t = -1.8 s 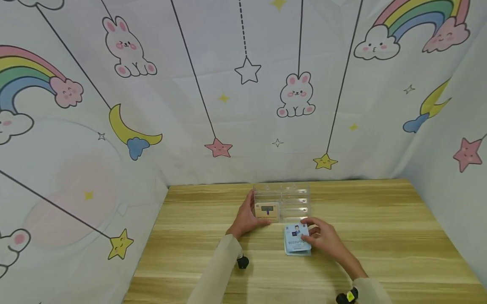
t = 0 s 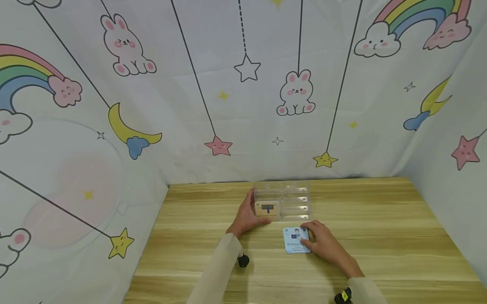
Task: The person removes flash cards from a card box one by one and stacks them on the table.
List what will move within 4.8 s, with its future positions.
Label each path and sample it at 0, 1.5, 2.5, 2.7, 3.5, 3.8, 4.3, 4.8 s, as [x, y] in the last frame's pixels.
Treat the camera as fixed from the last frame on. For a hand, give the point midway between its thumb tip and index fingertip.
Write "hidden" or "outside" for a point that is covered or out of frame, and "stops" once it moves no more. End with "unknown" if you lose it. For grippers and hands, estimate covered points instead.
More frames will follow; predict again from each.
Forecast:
orange flash card with a blackboard picture: [267, 210] [267, 210] [267, 210] [267, 210] [266, 210] [266, 208] [269, 207] [279, 211]
right hand: [295, 233] [287, 220] [272, 207] [272, 208] [266, 209] [266, 206] [267, 203] [276, 204]

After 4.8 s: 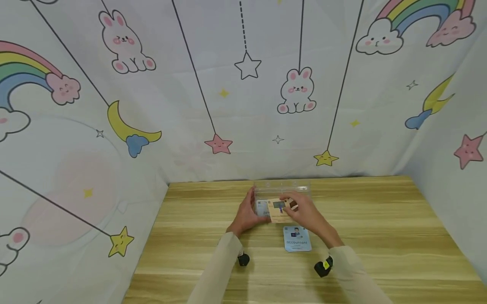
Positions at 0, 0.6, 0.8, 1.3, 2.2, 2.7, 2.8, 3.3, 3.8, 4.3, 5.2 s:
orange flash card with a blackboard picture: [279, 210] [291, 220] [295, 225] [298, 235] [296, 238] stops
right hand: [276, 203] [287, 212] [292, 217] [296, 224] [294, 230] [294, 231] [294, 231] [294, 229] [284, 212] [276, 204] [273, 204]

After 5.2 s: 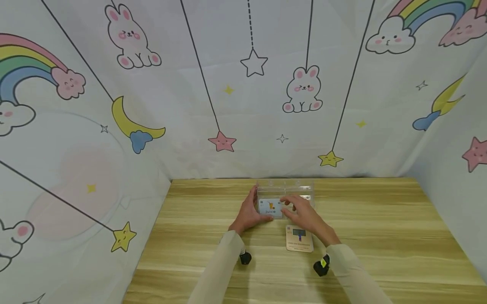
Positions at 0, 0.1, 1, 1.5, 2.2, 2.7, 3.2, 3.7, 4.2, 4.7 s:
light blue juice flash card: [270, 208] [270, 208] [269, 209] [269, 206] [281, 206] [290, 212] [296, 221] [297, 233] [298, 235] [300, 236]
right hand: [276, 204] [276, 205] [269, 207] [269, 203] [278, 200] [287, 205] [294, 215] [296, 224] stops

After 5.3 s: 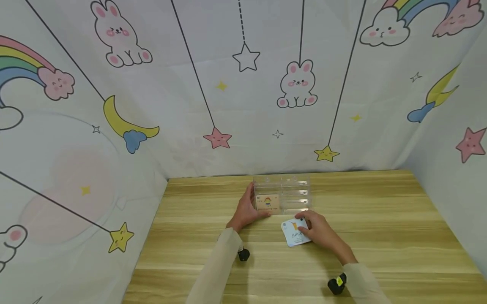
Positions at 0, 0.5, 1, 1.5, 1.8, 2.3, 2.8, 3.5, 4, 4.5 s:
right hand: [292, 221] [293, 223] [293, 224] [292, 221] [286, 212] [275, 202] [272, 200] [272, 200] [271, 201] [268, 203]

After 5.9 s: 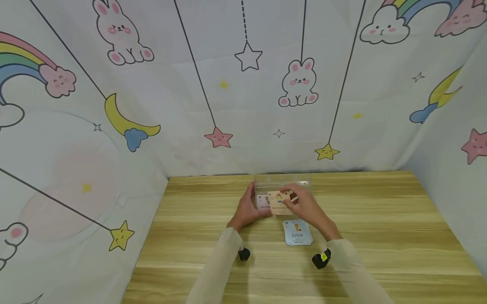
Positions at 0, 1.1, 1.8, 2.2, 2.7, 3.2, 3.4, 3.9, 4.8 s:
orange flash card with a child picture: [279, 203] [295, 225] [296, 229] stops
right hand: [276, 196] [292, 216] [293, 221] [293, 223] [294, 224] [293, 221] [291, 216] [279, 204] [270, 202]

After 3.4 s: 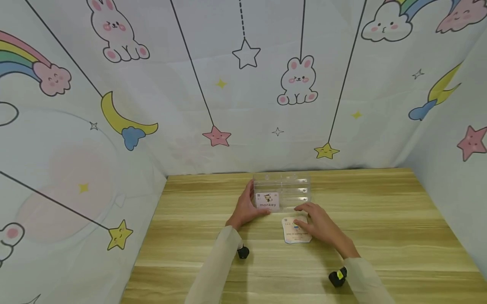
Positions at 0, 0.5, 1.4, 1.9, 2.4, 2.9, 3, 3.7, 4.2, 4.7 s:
pink monkey flash card: [267, 201] [267, 201] [267, 201] [266, 200] [270, 196] [281, 200] [284, 204] [293, 219] [295, 226] [295, 229]
right hand: [290, 215] [278, 203] [269, 201] [267, 200] [272, 194] [279, 196] [282, 198] [291, 212] [294, 219] [295, 221]

